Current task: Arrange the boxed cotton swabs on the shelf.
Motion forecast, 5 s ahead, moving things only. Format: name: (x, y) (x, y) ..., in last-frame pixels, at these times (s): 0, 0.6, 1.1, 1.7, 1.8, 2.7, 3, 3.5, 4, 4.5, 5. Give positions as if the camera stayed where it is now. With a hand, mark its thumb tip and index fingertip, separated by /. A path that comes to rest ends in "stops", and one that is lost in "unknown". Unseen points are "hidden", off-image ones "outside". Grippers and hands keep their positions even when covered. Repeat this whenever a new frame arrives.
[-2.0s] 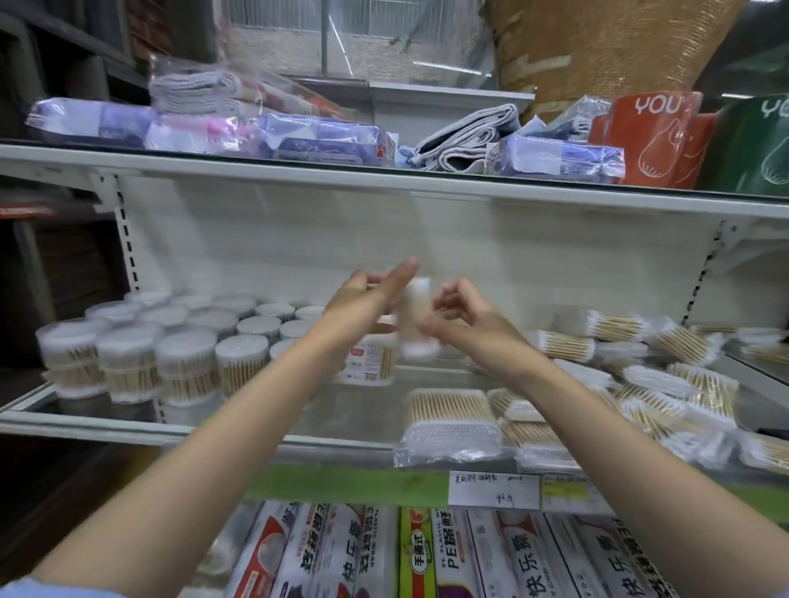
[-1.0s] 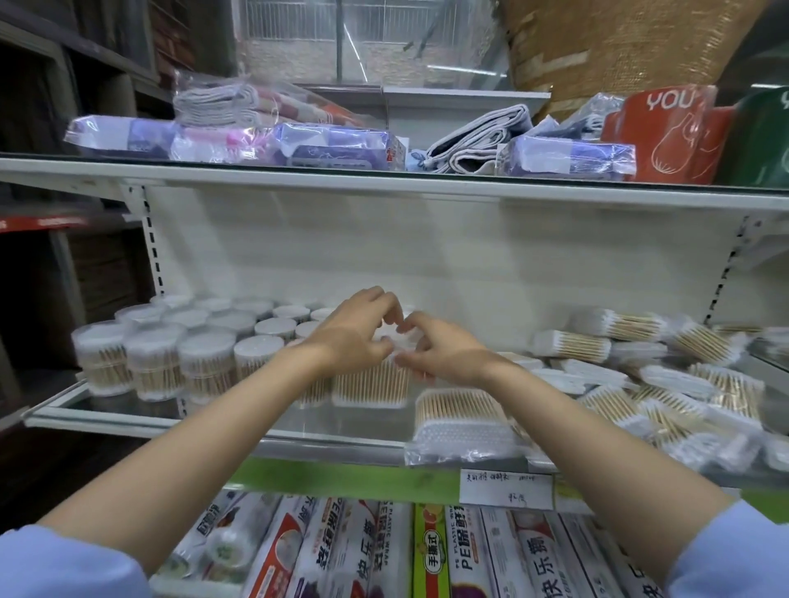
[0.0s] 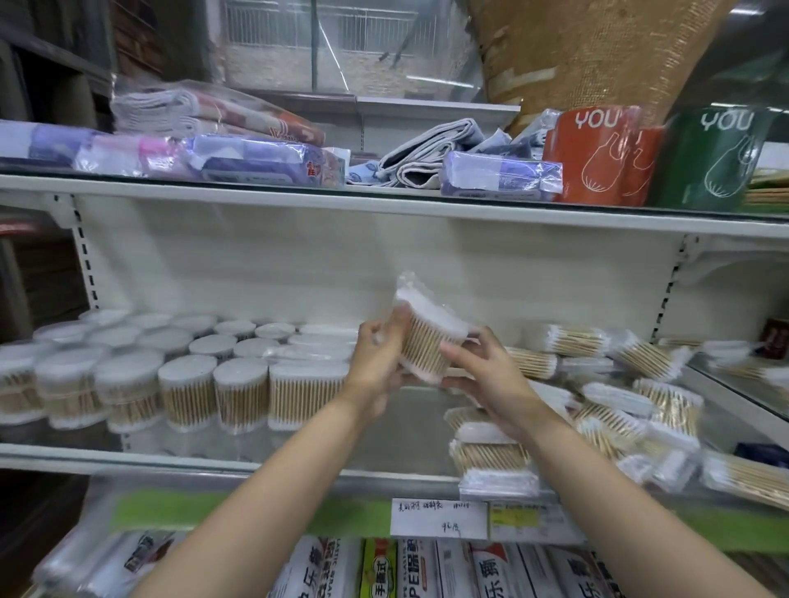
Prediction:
large cotton swab pack: (429, 333) (456, 343) (429, 339) (436, 332) (434, 323) (390, 337) (403, 329) stops
large cotton swab pack: (576, 340) (576, 340) (576, 340) (576, 340) (576, 340) (576, 340) (576, 340) (546, 327) (477, 296) (452, 328) (454, 338)
left hand: (405, 302)/(407, 320) (426, 339)/(408, 336) (413, 328)/(424, 330) (384, 312)/(417, 316) (384, 297)/(400, 292) (388, 341)/(381, 330) (469, 319)/(470, 308) (562, 336)/(553, 325) (439, 300)/(459, 303) (435, 309)/(438, 319) (419, 317)/(421, 317)
right hand: (439, 342)/(445, 337) (480, 330)/(459, 332) (460, 345)/(450, 342) (456, 334)/(447, 322) (454, 321)/(445, 317) (426, 352)/(433, 336) (471, 316)/(470, 306) (565, 309)/(550, 301) (487, 301)/(502, 289) (476, 322)/(470, 323) (475, 320)/(459, 323)

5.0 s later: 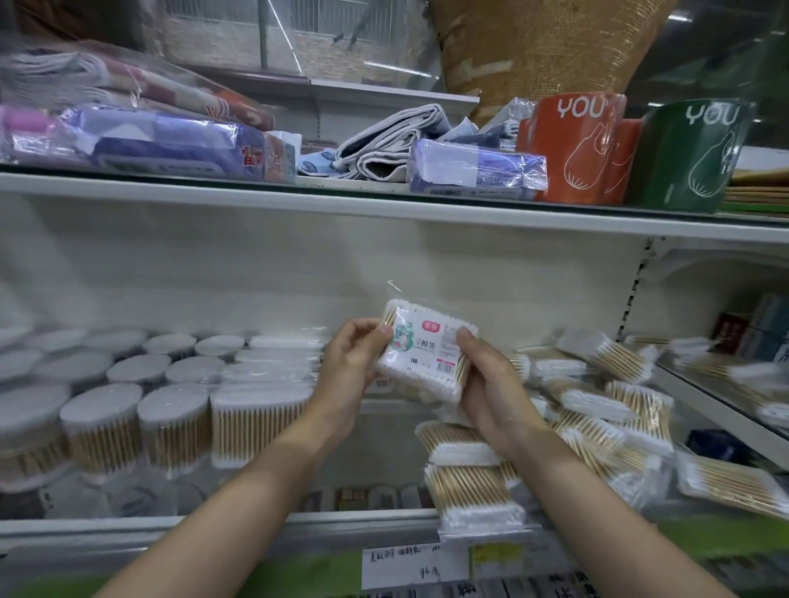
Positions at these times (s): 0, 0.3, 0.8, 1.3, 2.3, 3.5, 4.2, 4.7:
large cotton swab pack: (427, 349) (437, 347) (402, 359) (400, 355) (360, 377) hidden hidden hidden
large cotton swab pack: (518, 366) (518, 366) (518, 366) (518, 366) (518, 366) (435, 325) (379, 337) (408, 368)
left hand: (387, 328)/(390, 328) (392, 328)/(372, 318) (380, 318)/(406, 335) (382, 327)/(386, 335) (359, 366)/(353, 343) (394, 335)/(416, 333) (387, 382)/(383, 356) (390, 371)/(372, 358)
right hand: (450, 331)/(430, 332) (446, 328)/(432, 331) (429, 330)/(426, 343) (436, 335)/(435, 320) (363, 378)/(370, 346) (448, 327)/(461, 317) (432, 359)/(420, 354) (438, 360)/(439, 363)

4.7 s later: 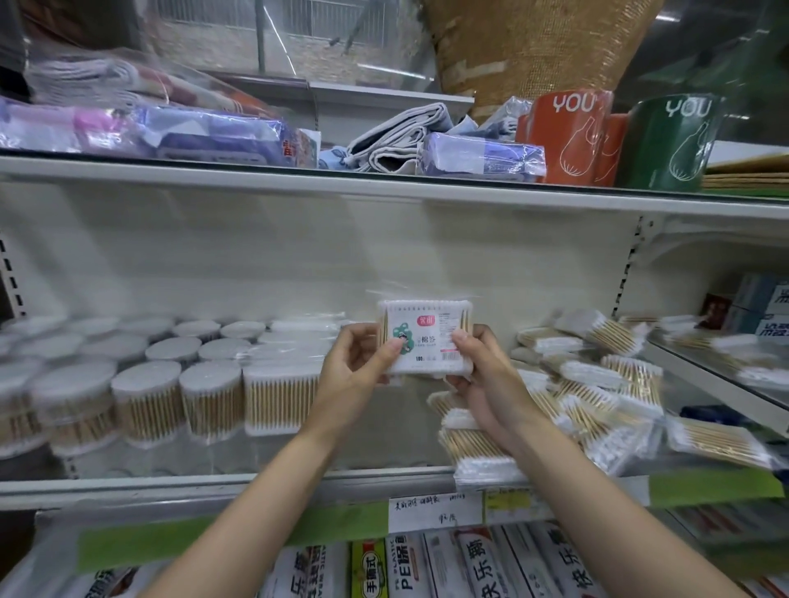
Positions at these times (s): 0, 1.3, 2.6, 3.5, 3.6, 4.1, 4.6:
large cotton swab pack: (425, 337) (421, 322) (358, 370) stops
large cotton swab pack: (608, 333) (608, 333) (608, 333) (578, 307) (554, 295) (509, 320) (475, 340)
left hand: (408, 340)/(390, 332) (407, 333)/(413, 302) (468, 337)/(475, 340) (554, 322)/(546, 302) (542, 316)/(520, 278) (498, 299)/(491, 304) (452, 318)/(444, 325)
right hand: (450, 332)/(452, 334) (407, 314)/(411, 321) (511, 314)/(496, 301) (590, 311)/(591, 288) (576, 296)/(573, 279) (539, 303)/(519, 306) (490, 333)/(483, 323)

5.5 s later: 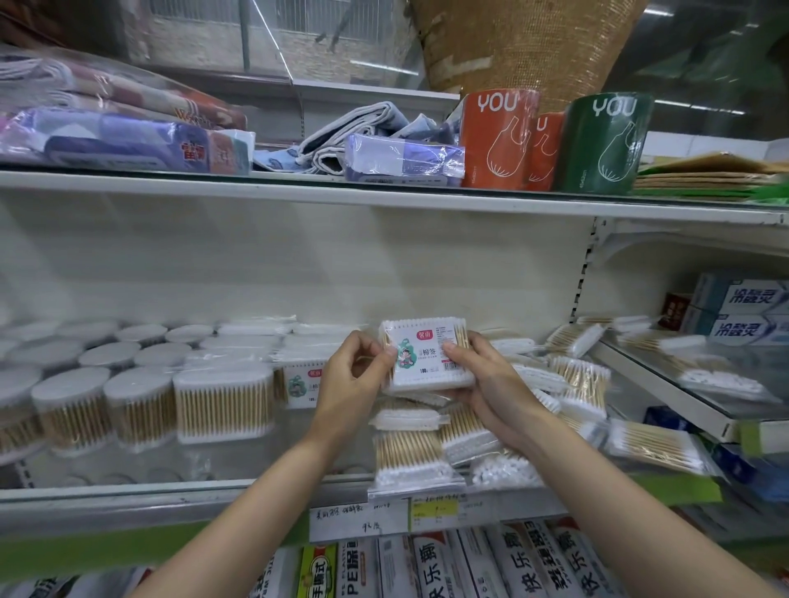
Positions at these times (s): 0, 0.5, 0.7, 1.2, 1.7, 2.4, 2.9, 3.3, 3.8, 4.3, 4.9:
large cotton swab pack: (427, 354) (434, 354) (431, 353) (435, 342) (403, 342) (421, 348) (390, 315) (324, 337) (312, 395) stops
small cotton swab bag: hidden hidden hidden hidden hidden hidden hidden hidden hidden (396, 368) (405, 317)
left hand: (393, 348)/(384, 361) (399, 362)/(391, 359) (402, 346)/(388, 355) (400, 340)/(395, 331) (365, 313)/(408, 327) (381, 351)/(407, 352) (390, 325)/(379, 307) (321, 321)/(307, 304) (301, 379)/(300, 355) (370, 320)/(373, 322) (392, 304)/(397, 306)
right hand: (439, 346)/(433, 339) (445, 369)/(446, 346) (443, 351)/(430, 346) (437, 336)/(441, 327) (431, 332)/(433, 328) (447, 359)/(448, 331) (386, 319)/(396, 299) (341, 325)/(353, 298) (323, 395)/(336, 359) (409, 374)/(391, 356) (434, 283)/(420, 297)

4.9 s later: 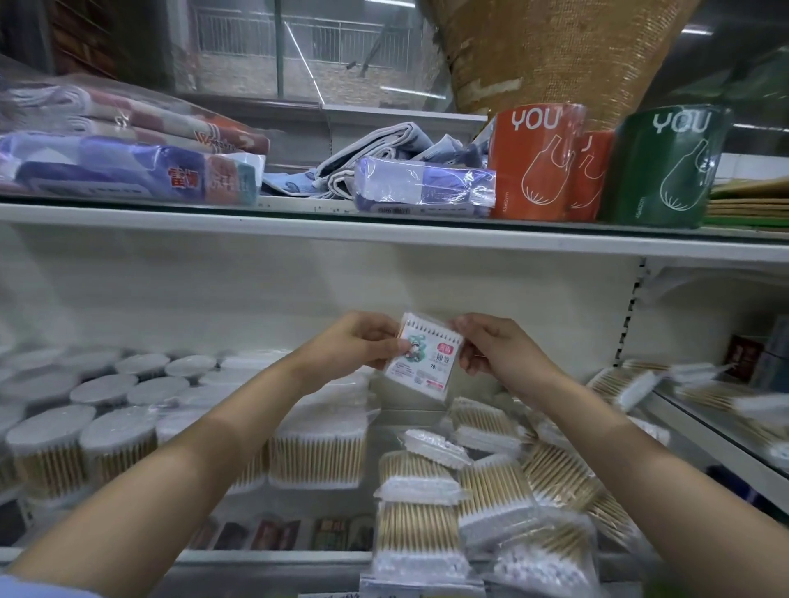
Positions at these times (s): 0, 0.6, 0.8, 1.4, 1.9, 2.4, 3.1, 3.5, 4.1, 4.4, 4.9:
small cotton swab bag: (424, 356) (422, 364) (412, 346) (416, 353) (410, 362) (398, 390) (417, 392) hidden hidden hidden (395, 403)
small cotton swab bag: (435, 448) (435, 448) (435, 448) (435, 448) (435, 448) (435, 448) (434, 447) (434, 411) (409, 378) (409, 374) (403, 370)
left hand: (408, 344)/(414, 346) (440, 366)/(419, 339) (408, 342)/(410, 332) (396, 324)/(400, 330) (377, 322)/(399, 318) (370, 343)/(381, 342) (410, 415)/(419, 403) (418, 381)/(422, 381) (389, 317)/(392, 332) (406, 326)/(394, 345) (387, 333)/(397, 349)
right hand: (457, 321)/(440, 336) (433, 321)/(426, 336) (451, 315)/(450, 320) (438, 339)/(443, 333) (418, 352)/(420, 348) (410, 381)/(416, 362) (426, 369)/(433, 347) (447, 341)/(436, 357) (423, 356)/(416, 363) (419, 338)/(420, 358) (424, 347)/(441, 353)

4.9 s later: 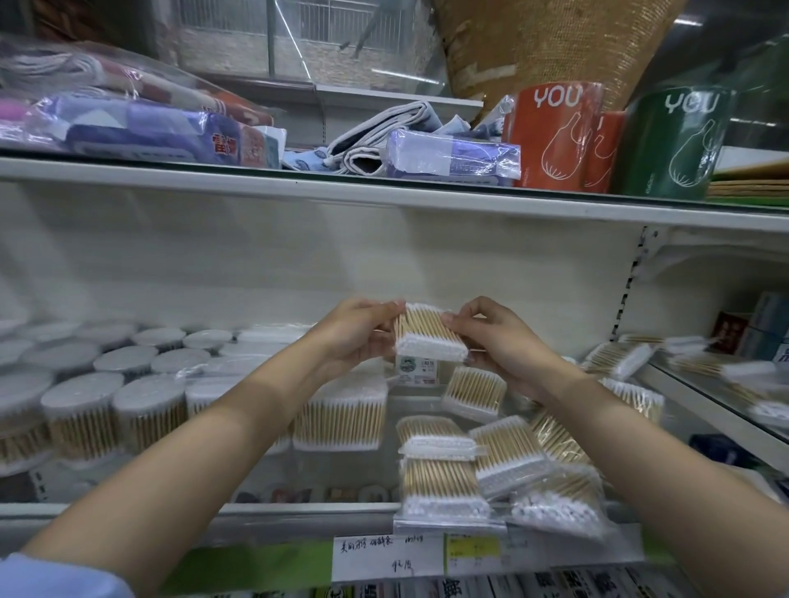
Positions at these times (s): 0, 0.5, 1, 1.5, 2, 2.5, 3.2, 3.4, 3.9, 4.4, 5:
small cotton swab bag: (428, 334) (421, 328) (440, 336) (418, 363) (421, 374) (421, 374) (421, 374) (421, 374) (421, 374) (421, 374) hidden
small cotton swab bag: (475, 392) (475, 392) (475, 392) (475, 392) (475, 392) (457, 373) (450, 357) (437, 345) (441, 335) (456, 337) (423, 371)
left hand: (404, 305)/(414, 320) (412, 318)/(409, 311) (406, 285)/(421, 302) (391, 307)/(403, 313) (451, 410)/(449, 394) (440, 324)/(438, 327) (419, 305)/(415, 305) (459, 329)/(445, 333) (428, 309)/(436, 321) (433, 323)/(454, 310) (405, 324)/(420, 321)
right hand: (441, 317)/(457, 323) (438, 332)/(435, 309) (450, 324)/(444, 326) (430, 341)/(434, 345) (460, 334)/(457, 323) (468, 335)/(468, 346) (455, 323)/(479, 332) (452, 298)/(464, 321) (461, 324)/(467, 327) (443, 322)/(452, 333) (428, 358)/(428, 341)

